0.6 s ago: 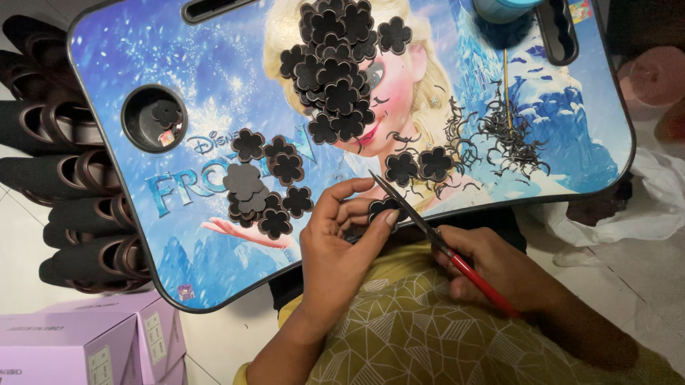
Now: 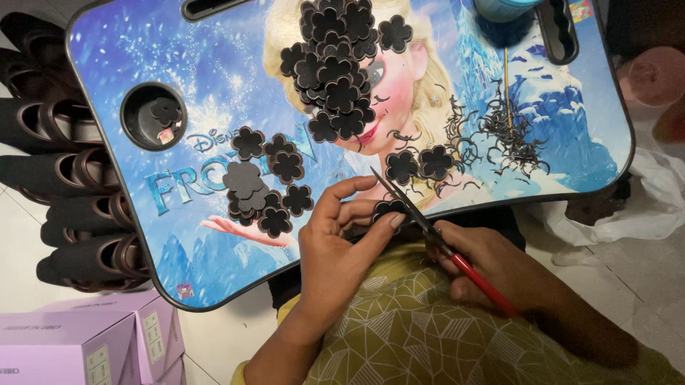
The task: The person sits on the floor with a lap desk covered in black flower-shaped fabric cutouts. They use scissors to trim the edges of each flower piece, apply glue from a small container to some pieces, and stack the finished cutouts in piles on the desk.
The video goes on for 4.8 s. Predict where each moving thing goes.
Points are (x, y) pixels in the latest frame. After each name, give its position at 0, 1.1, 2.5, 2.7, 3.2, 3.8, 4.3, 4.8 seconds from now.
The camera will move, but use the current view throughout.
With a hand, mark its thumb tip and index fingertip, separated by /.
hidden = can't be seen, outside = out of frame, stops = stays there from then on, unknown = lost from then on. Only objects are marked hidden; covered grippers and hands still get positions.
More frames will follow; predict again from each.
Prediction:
red-handled scissors: (441, 244) (442, 243) (431, 225) (432, 221) (444, 206) (440, 203) (444, 202) (436, 212)
black flower cutout: (390, 213) (388, 211) (369, 173) (365, 165) (332, 102) stops
black flower cutout: (287, 166) (287, 166) (287, 166) (287, 166) (287, 166) (287, 166) (275, 144) (344, 163)
left hand: (395, 221)/(374, 183) (394, 217)/(373, 185) (370, 187)/(348, 155) (366, 182)/(343, 149) (266, 117)/(303, 92) (253, 113)/(215, 80) (289, 161)/(264, 129) (340, 172)/(310, 134)
right hand: (453, 290)/(446, 261) (453, 291)/(448, 263) (444, 257)/(423, 248) (448, 258)/(425, 245) (463, 235)/(427, 236) (454, 241)/(426, 229) (461, 232)/(433, 225) (447, 248)/(423, 233)

